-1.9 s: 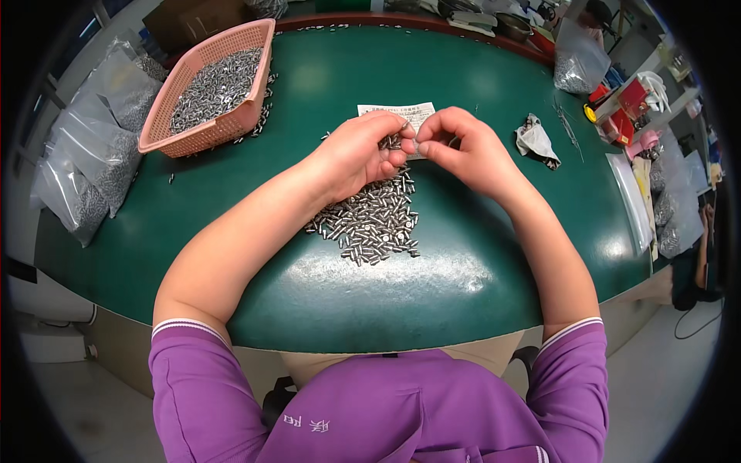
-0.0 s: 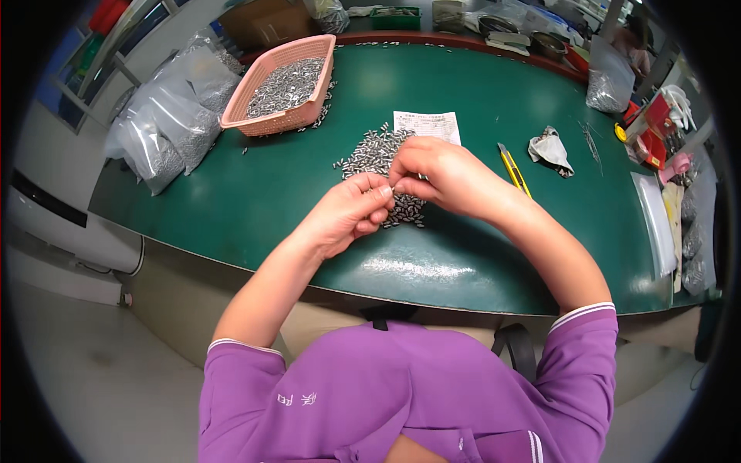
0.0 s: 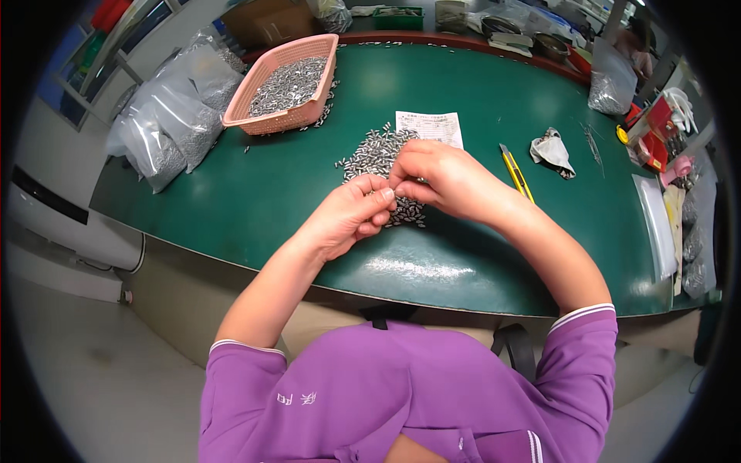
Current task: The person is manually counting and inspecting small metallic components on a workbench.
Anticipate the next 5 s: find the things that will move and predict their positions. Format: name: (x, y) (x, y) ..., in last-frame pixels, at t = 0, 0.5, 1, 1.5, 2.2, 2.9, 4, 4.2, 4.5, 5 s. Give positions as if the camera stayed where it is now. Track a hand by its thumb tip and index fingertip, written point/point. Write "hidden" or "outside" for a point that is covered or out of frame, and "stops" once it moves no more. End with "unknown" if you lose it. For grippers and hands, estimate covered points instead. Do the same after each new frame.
handful of small metal parts: hidden (374, 213) (386, 213) (390, 202) (386, 224) (388, 215) (383, 204) (386, 217) (388, 213) (385, 203)
left hand: (389, 187)/(390, 190) (372, 194)/(385, 203) (386, 192)/(400, 197) (407, 197)/(410, 197) (395, 199)/(407, 202) (390, 196)/(402, 204) (399, 200)/(404, 199) (392, 196)/(402, 200) (386, 191)/(401, 202) (400, 201)/(405, 198)
right hand: (405, 188)/(403, 177) (451, 160)/(444, 151) (449, 170)/(447, 163) (418, 197)/(412, 180) (441, 180)/(440, 172) (440, 178)/(435, 171) (412, 203)/(412, 195) (426, 179)/(425, 170) (436, 179)/(434, 171) (410, 193)/(410, 190)

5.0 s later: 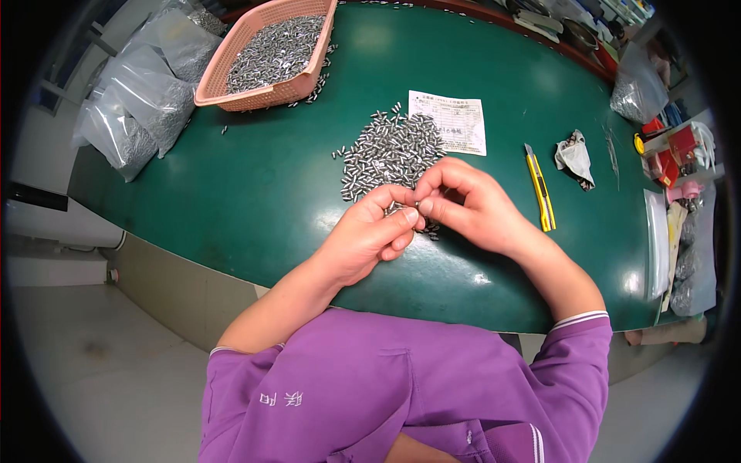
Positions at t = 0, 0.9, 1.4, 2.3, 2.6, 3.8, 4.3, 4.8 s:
left hand: (411, 210)/(416, 204) (401, 198)/(412, 200) (404, 197)/(410, 203) unknown

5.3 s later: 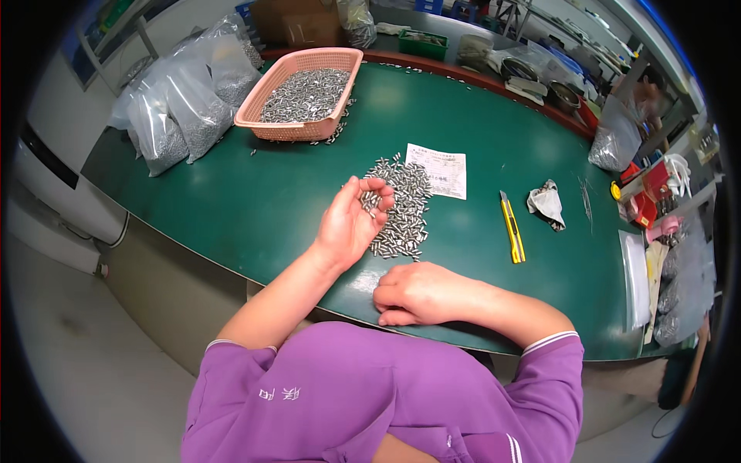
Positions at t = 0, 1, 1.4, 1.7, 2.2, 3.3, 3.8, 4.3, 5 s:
left hand: (353, 175)/(379, 183) (299, 88)/(299, 87) (362, 169)/(374, 161) (370, 199)/(385, 197) (381, 218)/(393, 223) (399, 246)/(406, 258) (397, 245)/(406, 253) (398, 246)/(406, 247) (406, 255)/(410, 258)
right hand: (387, 319)/(392, 303) (384, 320)/(386, 305) (421, 293)/(426, 282) (435, 264)/(439, 256) (425, 268)/(428, 263) (425, 266)/(428, 259) (430, 262)/(432, 253) (426, 263)/(428, 252) (418, 257)/(417, 248)

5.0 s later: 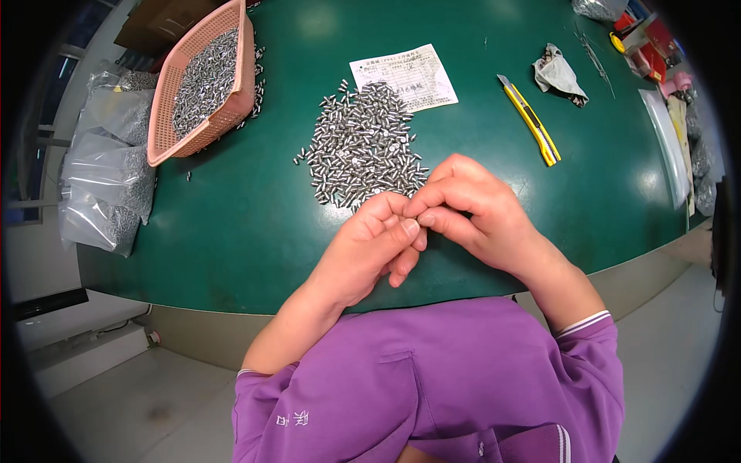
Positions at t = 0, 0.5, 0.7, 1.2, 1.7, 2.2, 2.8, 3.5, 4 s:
left hand: (411, 218)/(418, 218) (391, 200)/(414, 206) (403, 211)/(417, 208) (402, 208)/(417, 216) (400, 204)/(420, 212) (408, 212)/(420, 212) (394, 202)/(419, 210) (401, 205)/(414, 214) (390, 200)/(417, 209)
right hand: (427, 214)/(421, 205) (445, 197)/(444, 188) (441, 199)/(441, 190) (451, 180)/(442, 167) (453, 186)/(448, 175) (428, 211)/(424, 203) (446, 191)/(444, 182) (463, 163)/(453, 151) (453, 173)/(440, 153)

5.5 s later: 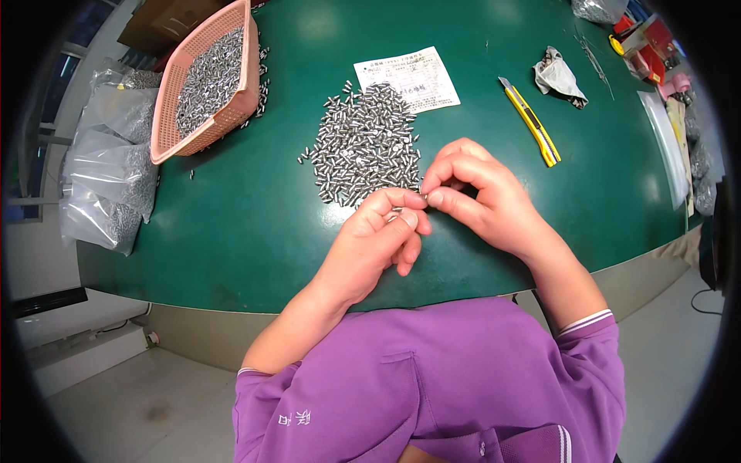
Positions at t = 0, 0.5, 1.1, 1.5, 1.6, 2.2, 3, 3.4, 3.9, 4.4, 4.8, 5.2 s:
handful of small metal parts: (393, 216) (413, 212) (401, 213) (394, 214) (393, 215) (396, 221) (412, 215) (398, 221) (394, 212) (403, 227) (398, 221) (393, 215)
left hand: (411, 210)/(422, 206) (406, 205)/(423, 209) (401, 200)/(424, 208) (414, 212)/(422, 202) (411, 210)/(420, 204) (390, 195)/(417, 202) (407, 204)/(419, 213) (389, 194)/(412, 202) (409, 208)/(419, 208) (399, 199)/(419, 211) (395, 195)/(411, 198) (413, 212)/(418, 208)
right hand: (436, 194)/(433, 185) (447, 180)/(438, 168) (450, 184)/(448, 174) (429, 206)/(427, 197) (430, 209)/(425, 200) (449, 187)/(442, 176) (436, 199)/(436, 190) (443, 195)/(438, 187) (436, 206)/(441, 194) (438, 203)/(438, 192) (439, 202)/(439, 192) (433, 203)/(428, 197)

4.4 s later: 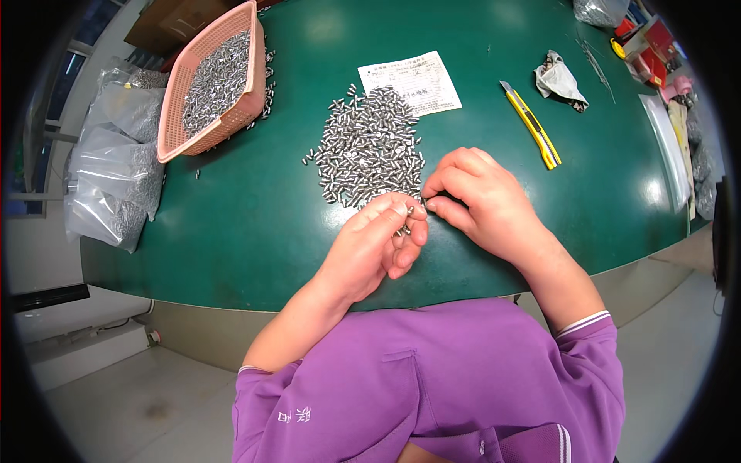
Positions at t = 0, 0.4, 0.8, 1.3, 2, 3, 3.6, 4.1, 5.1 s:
handful of small metal parts: (404, 228) (399, 222) (394, 216) (397, 223) (411, 224) (391, 218) (396, 216) (402, 228) (401, 226)
left hand: (400, 200)/(420, 212) (396, 197)/(412, 200) (414, 213)/(419, 210) (392, 197)/(415, 204) (409, 206)/(421, 215) (383, 193)/(402, 201) (414, 213)/(420, 214) (398, 202)/(417, 213) (396, 199)/(420, 209)
right hand: (438, 205)/(439, 193) (440, 204)/(439, 193) (433, 204)/(429, 199) (444, 200)/(439, 190) (435, 208)/(435, 196) (439, 207)/(436, 196) (431, 214)/(432, 205) (439, 203)/(436, 193) (432, 219)/(428, 207)

